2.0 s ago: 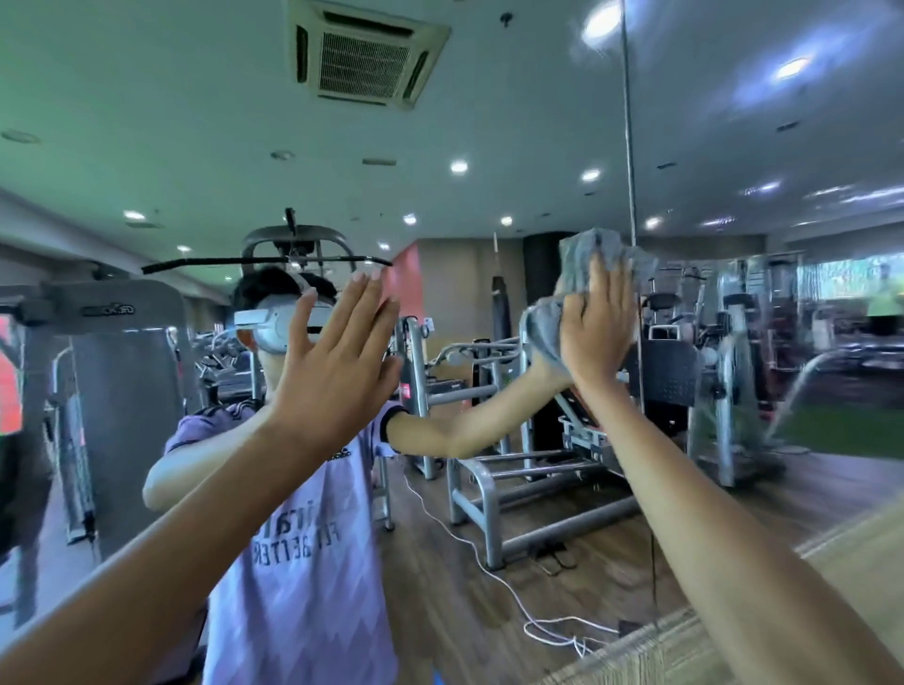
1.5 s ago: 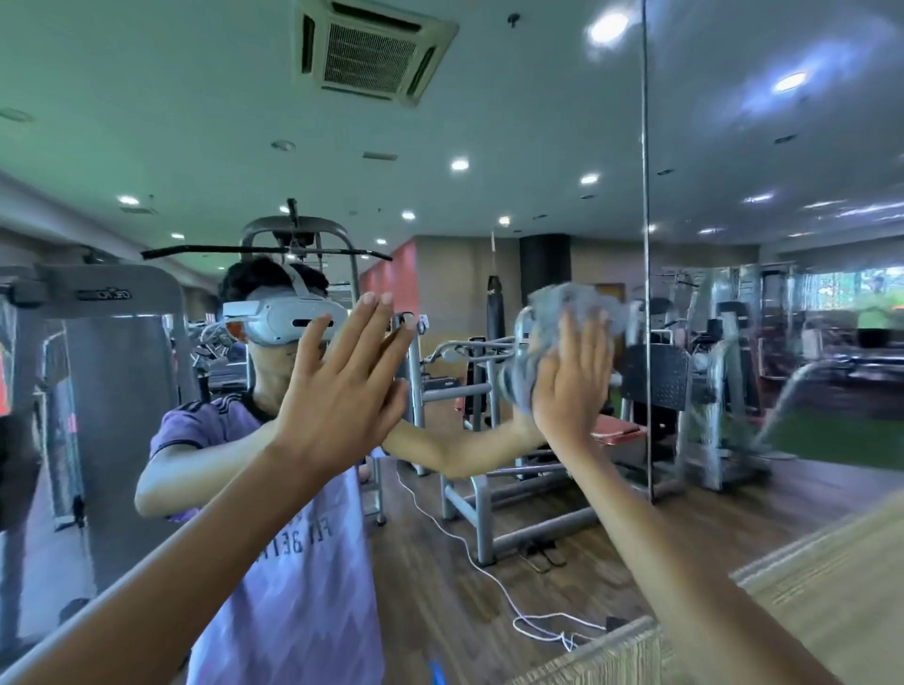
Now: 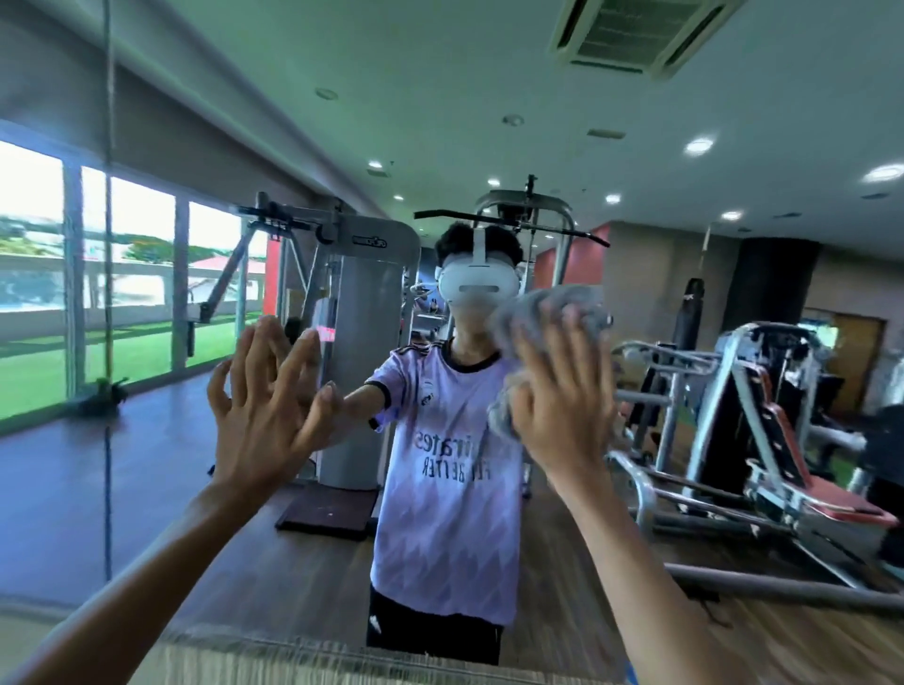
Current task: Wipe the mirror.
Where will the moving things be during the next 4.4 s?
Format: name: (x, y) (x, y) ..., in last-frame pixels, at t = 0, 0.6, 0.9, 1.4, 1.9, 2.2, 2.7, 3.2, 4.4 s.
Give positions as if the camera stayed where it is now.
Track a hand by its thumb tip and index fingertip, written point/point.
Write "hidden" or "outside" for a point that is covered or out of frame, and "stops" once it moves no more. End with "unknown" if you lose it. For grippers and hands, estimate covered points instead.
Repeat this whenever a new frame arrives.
gray cleaning cloth: (548, 346) (326, 322) (239, 276) (168, 275) (202, 455) (296, 328) (505, 428) (625, 498) outside
left hand: (318, 387)/(299, 332) (192, 411)/(155, 361) (156, 424)/(113, 371) (140, 467)/(86, 428) (168, 505)/(110, 470) (234, 500)/(175, 468) (380, 504)/(348, 450) (522, 508)/(503, 451) (701, 516)/(702, 461)
right hand: (530, 365)/(532, 309) (285, 365)/(256, 313) (220, 301)/(195, 248) (148, 343)/(92, 303) (221, 477)/(177, 473) (303, 366)/(255, 338) (493, 463)/(456, 419) (635, 517)/(601, 486) outside

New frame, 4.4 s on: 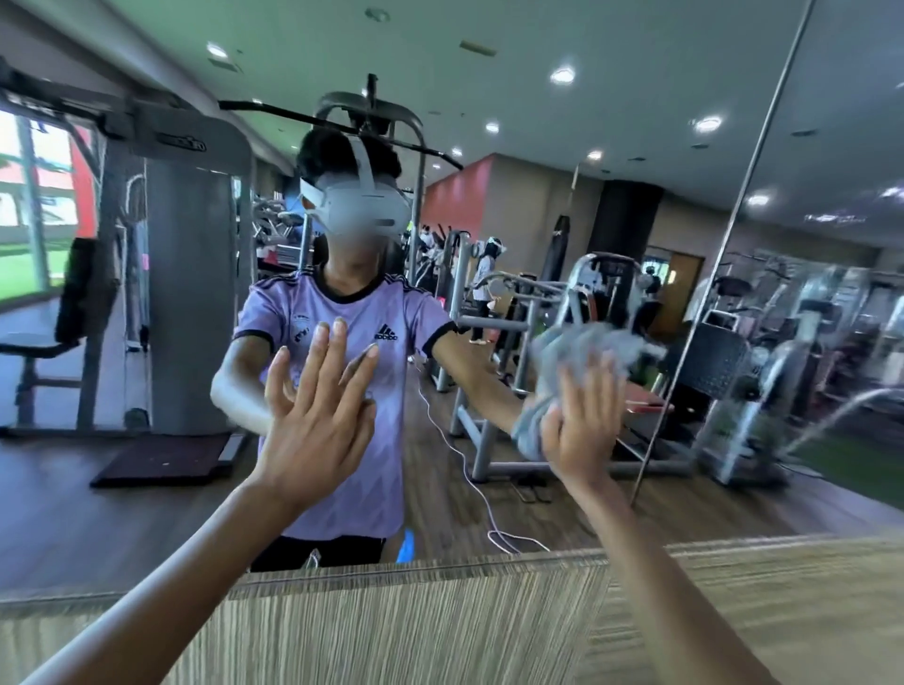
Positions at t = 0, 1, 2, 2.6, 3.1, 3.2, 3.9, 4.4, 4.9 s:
gray cleaning cloth: (579, 379) (586, 429) (586, 459) (332, 475) (161, 470) (166, 434) outside outside outside
left hand: (362, 399)/(360, 343) (406, 425)/(410, 369) (292, 510)/(291, 456) (90, 525)/(57, 466) outside outside outside outside outside
right hand: (568, 402)/(567, 359) (592, 437)/(588, 400) (553, 472)/(582, 444) (309, 505)/(307, 466) (133, 498)/(115, 466) (141, 450)/(136, 410) outside outside outside

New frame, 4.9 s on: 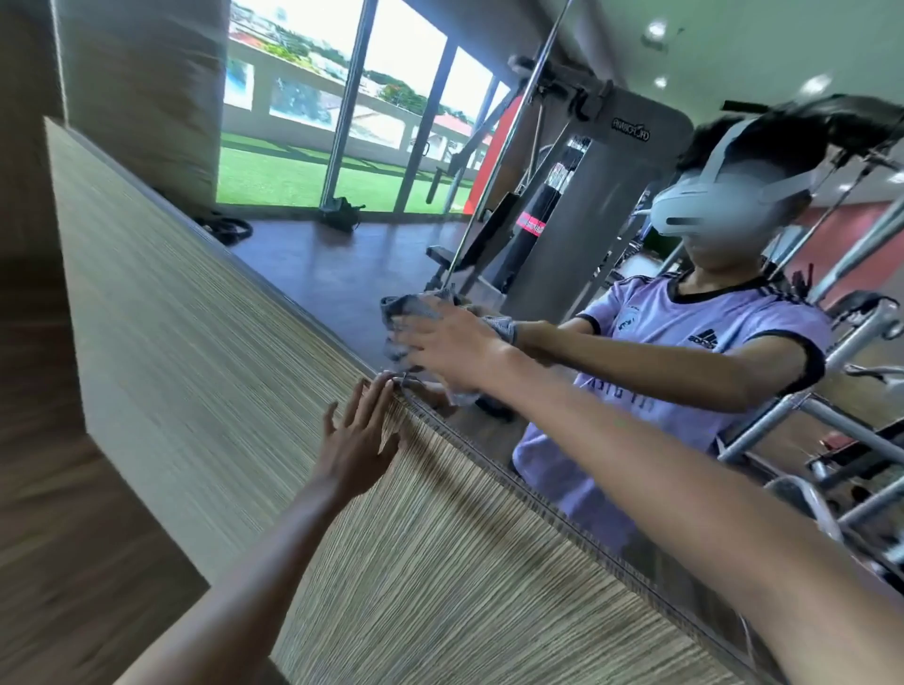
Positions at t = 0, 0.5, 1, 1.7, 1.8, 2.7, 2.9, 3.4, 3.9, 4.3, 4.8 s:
gray cleaning cloth: (431, 335) (447, 382) (448, 401) (532, 477) (551, 493) (745, 651) (770, 666) outside outside outside outside
left hand: (397, 436)/(386, 387) (359, 454)/(384, 389) (359, 449)/(382, 390) (420, 427)/(393, 389) (432, 431)/(400, 399) (589, 550)/(525, 524) (602, 558)/(536, 530) (601, 559)/(539, 536) (747, 678)/(660, 629) outside outside
right hand: (431, 361)/(392, 341) (444, 419)/(418, 400) (432, 423)/(416, 399) (545, 535)/(511, 492) (557, 547)/(524, 504) outside/(715, 667) outside/(722, 682) outside outside outside outside

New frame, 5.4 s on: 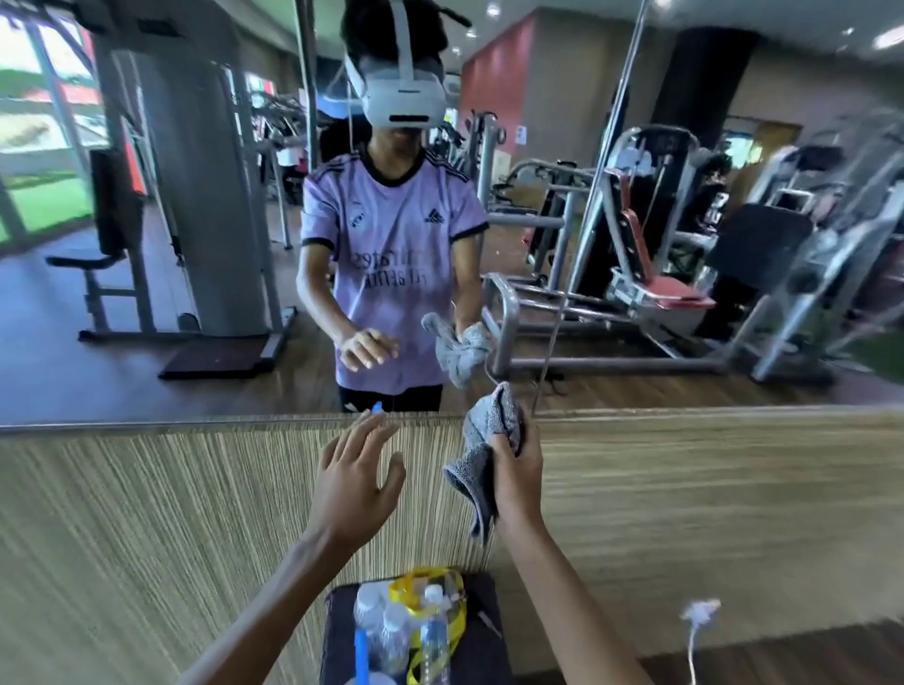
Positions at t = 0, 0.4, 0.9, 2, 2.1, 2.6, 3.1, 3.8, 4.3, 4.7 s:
gray cleaning cloth: (484, 449) (522, 663) outside outside outside outside outside outside outside outside
left hand: (398, 454)/(395, 428) (445, 592)/(437, 579) (686, 628)/(677, 586) outside outside outside outside outside outside outside
right hand: (489, 434)/(503, 400) (509, 622)/(511, 574) outside/(779, 631) outside outside outside outside outside outside outside

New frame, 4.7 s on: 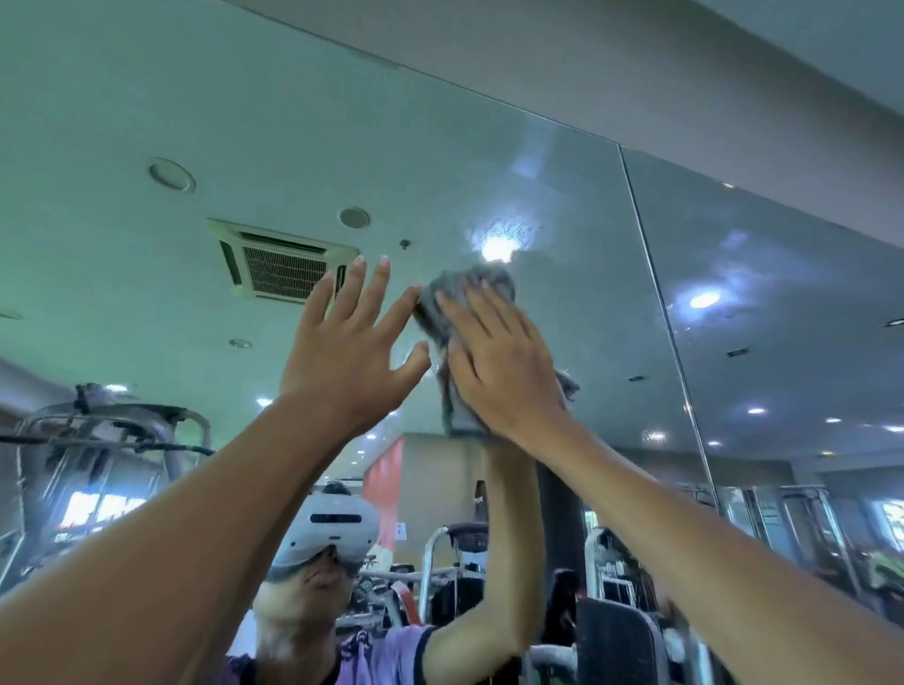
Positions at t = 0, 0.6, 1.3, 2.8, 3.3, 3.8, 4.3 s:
gray cleaning cloth: (476, 342) (524, 358) (502, 338) (545, 432) (541, 412) (562, 437) (540, 498)
left hand: (423, 342)/(413, 272) (414, 375)/(421, 308) (407, 383)/(384, 316) (399, 473)/(375, 391) (405, 538)/(379, 448) (408, 541)/(384, 450) (404, 563)/(380, 469)
right hand: (465, 351)/(452, 303) (515, 342)/(512, 294) (479, 326)/(483, 279) (529, 417)/(527, 361) (525, 393)/(527, 339) (528, 420)/(550, 374) (504, 478)/(521, 422)

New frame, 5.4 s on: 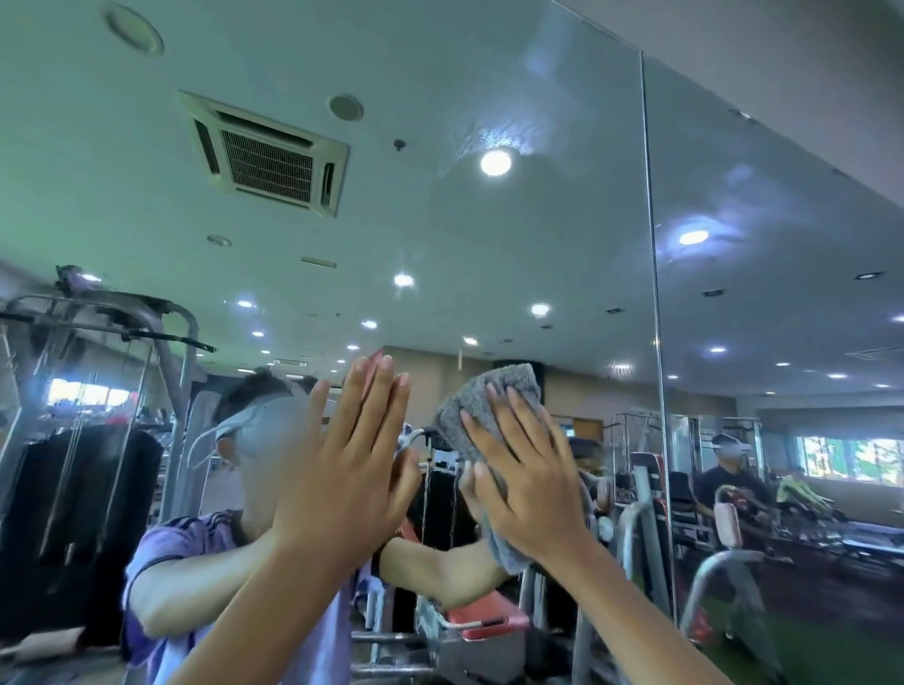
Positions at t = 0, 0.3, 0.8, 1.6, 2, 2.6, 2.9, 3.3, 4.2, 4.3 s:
gray cleaning cloth: (501, 445) (503, 350) (490, 296) (471, 272) (483, 376) (510, 511) (471, 533) (484, 505) (479, 582) (496, 646)
left hand: (408, 443)/(388, 375) (394, 440)/(379, 373) (385, 281)/(380, 229) (376, 301)/(361, 235) (378, 377)/(362, 306) (372, 470)/(353, 394) (375, 499)/(358, 425) (371, 506)/(353, 434) (369, 599)/(354, 522) (369, 601)/(354, 525)
right hand: (483, 438)/(480, 384) (468, 342)/(465, 291) (482, 293)/(461, 248) (440, 289)/(431, 239) (459, 392)/(454, 338) (490, 499)/(480, 448) (444, 544)/(437, 489) (451, 504)/(448, 452) (440, 602)/(443, 539) (461, 661)/(447, 601)

